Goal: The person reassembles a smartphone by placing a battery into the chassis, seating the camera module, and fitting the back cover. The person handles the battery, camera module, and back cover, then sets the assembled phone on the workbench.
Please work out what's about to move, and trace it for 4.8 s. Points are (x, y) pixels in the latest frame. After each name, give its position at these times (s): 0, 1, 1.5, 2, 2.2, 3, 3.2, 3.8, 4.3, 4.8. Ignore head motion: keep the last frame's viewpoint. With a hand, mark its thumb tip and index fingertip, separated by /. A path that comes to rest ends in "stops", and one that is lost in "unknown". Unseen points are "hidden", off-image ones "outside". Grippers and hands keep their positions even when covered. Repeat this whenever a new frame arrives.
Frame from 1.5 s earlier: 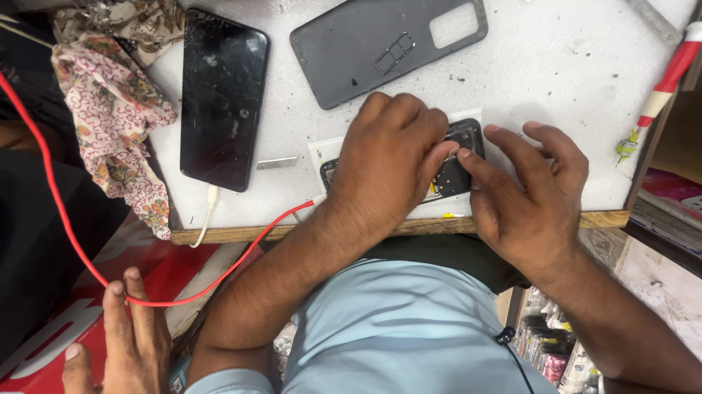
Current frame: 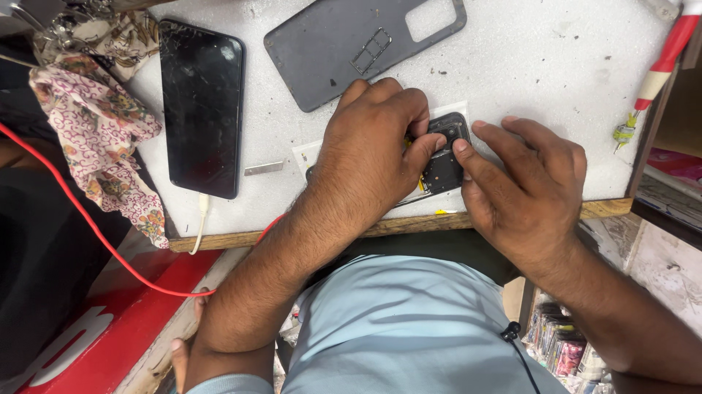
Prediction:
small camera module cover: (441, 134) (443, 137) (439, 141) (444, 139) (446, 138) (444, 139) (444, 139) (465, 133) (458, 173) (460, 200)
left hand: (438, 143)/(416, 137) (444, 144)/(422, 132) (407, 180)/(420, 143) (414, 184)/(422, 141) (415, 181)/(424, 142) (415, 178)/(424, 138) (413, 176)/(422, 138) (455, 157)/(445, 112) (430, 183)/(433, 173) (448, 224)/(455, 212)
right hand: (468, 171)/(461, 142) (470, 179)/(465, 153) (475, 177)/(456, 151) (448, 189)/(445, 155) (441, 188)/(443, 155) (440, 192)/(438, 158) (440, 194)/(438, 159) (458, 192)/(473, 156) (473, 193)/(503, 149) (460, 220)/(469, 210)

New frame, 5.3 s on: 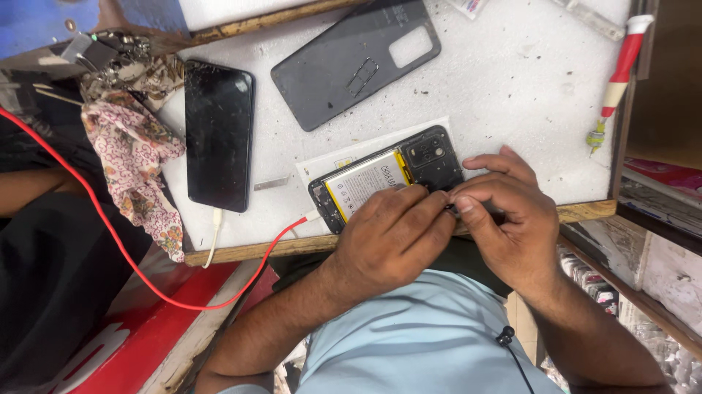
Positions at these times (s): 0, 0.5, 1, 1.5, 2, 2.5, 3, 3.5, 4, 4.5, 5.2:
small camera module cover: (450, 205) (428, 148) (429, 143) (429, 142) (431, 142) (424, 144) (417, 134) (421, 128) (425, 143) (427, 147) (419, 150)
left hand: (441, 225)/(448, 210) (422, 172)/(425, 149) (418, 170)/(429, 142) (422, 169)/(429, 140) (419, 174)/(429, 138) (413, 169)/(411, 140) (410, 166)/(417, 131) (418, 158)/(425, 122) (407, 169)/(412, 141) (408, 176)/(413, 145) (388, 182)/(403, 151)
right hand: (454, 197)/(454, 197) (444, 186)/(447, 163) (440, 182)/(445, 159) (436, 186)/(440, 153) (437, 184)/(442, 151) (439, 187)/(452, 150) (437, 185)/(444, 154) (433, 179)/(443, 153) (438, 184)/(442, 157) (431, 189)/(437, 159) (429, 190)/(435, 161)

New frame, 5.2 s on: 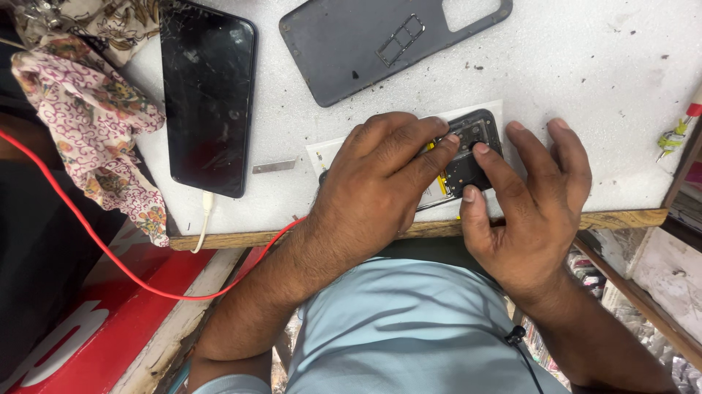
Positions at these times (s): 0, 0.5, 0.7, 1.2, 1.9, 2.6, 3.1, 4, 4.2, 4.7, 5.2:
small camera module cover: (466, 137) (467, 133) (462, 124) (477, 140) (478, 135) (467, 127) (450, 128) (479, 137) (477, 135) (473, 138) (474, 141)
left hand: (425, 173)/(451, 139) (448, 152)/(449, 125) (441, 134)/(436, 120) (460, 149)/(460, 134) (466, 140)/(456, 132) (451, 131)/(441, 122) (437, 130)/(427, 124) (466, 148)/(459, 135) (464, 144)/(456, 132) (455, 155)/(453, 126) (452, 156)/(445, 140)
right hand: (468, 184)/(480, 151) (472, 186)/(490, 150) (471, 185)/(494, 145) (472, 185)/(500, 147) (462, 189)/(499, 144) (462, 189)/(501, 142) (460, 190)/(496, 146) (462, 189)/(499, 143) (464, 187)/(496, 143) (461, 190)/(479, 155) (465, 192)/(506, 151)

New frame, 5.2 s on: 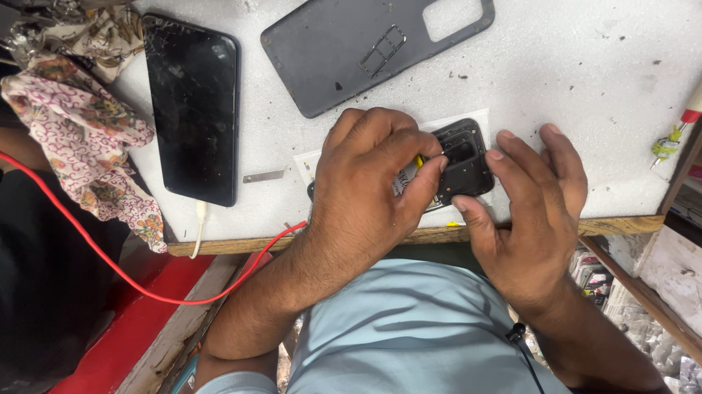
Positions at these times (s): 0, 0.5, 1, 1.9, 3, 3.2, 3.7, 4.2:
small camera module cover: (457, 150) (459, 143) (460, 144) (456, 151) (464, 118) (465, 115) (461, 118) (458, 122)
left hand: (436, 165)/(428, 149) (438, 155)/(429, 139) (442, 157)/(434, 136) (429, 179)/(438, 142) (443, 162)/(441, 125) (444, 160)/(442, 125) (447, 158)/(439, 129) (447, 159)/(438, 132)
right hand: (452, 199)/(493, 157) (449, 199)/(468, 163) (449, 199)/(465, 162) (452, 196)/(466, 160) (461, 185)/(469, 153) (459, 185)/(472, 155) (459, 192)/(470, 161) (459, 194)/(469, 162)

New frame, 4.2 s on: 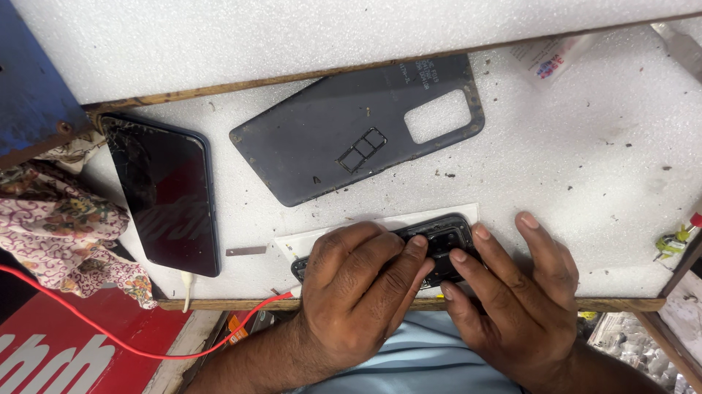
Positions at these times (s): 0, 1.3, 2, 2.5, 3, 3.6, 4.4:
opened black smartphone with battery: (386, 254) (401, 259) (400, 256) (393, 260) (378, 281) (418, 274) (441, 299)
small camera module cover: (441, 243) (442, 247) (444, 243) (443, 260) (296, 178) stops
left hand: (431, 264)/(422, 241) (408, 290)/(413, 260) (409, 288)/(409, 260) (432, 283)/(422, 250) (288, 263)/(249, 248) (402, 308)/(398, 264) (371, 367)/(352, 378)
right hand: (446, 288)/(459, 253) (467, 281)/(478, 249) (462, 278)/(474, 249) (462, 287)/(484, 262) (485, 298)/(488, 292) (456, 290)/(508, 270) (452, 321)/(434, 285)

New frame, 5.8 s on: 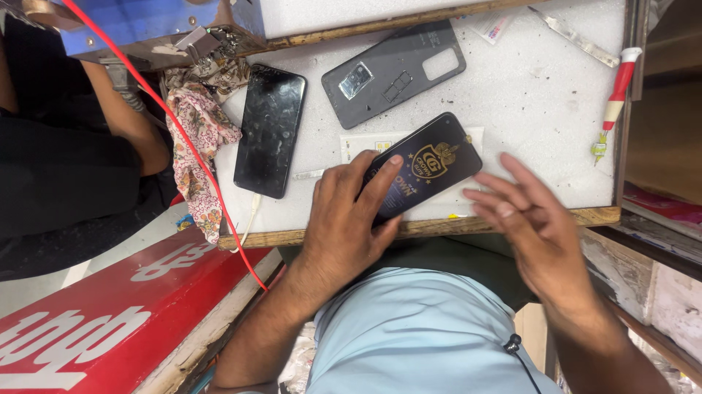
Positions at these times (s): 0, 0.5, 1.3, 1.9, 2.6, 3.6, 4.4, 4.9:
opened black smartphone with battery: (419, 166) (423, 200) (403, 194) (420, 184) (412, 178) (424, 186) stops
grey phone back cover: (393, 73) (393, 73) (393, 73) (398, 75) (358, 84) (534, 111) (553, 133) (546, 161)
red charging cable: (193, 151) (193, 151) (132, 218) (100, 186) stops
left hand: (398, 220)/(397, 157) (403, 227)/(441, 203) (208, 236)/(178, 202) (360, 128)/(342, 47) (287, 93)/(286, 84) (410, 157)/(404, 151) (435, 137)/(442, 114) (433, 147)/(444, 128)
right hand: (505, 207)/(505, 161) (451, 210)/(438, 157) (438, 202)/(433, 193) (437, 185)/(438, 168) (436, 172)/(436, 138) (470, 144)/(452, 150) (489, 155)/(466, 136) (478, 171)/(462, 151)

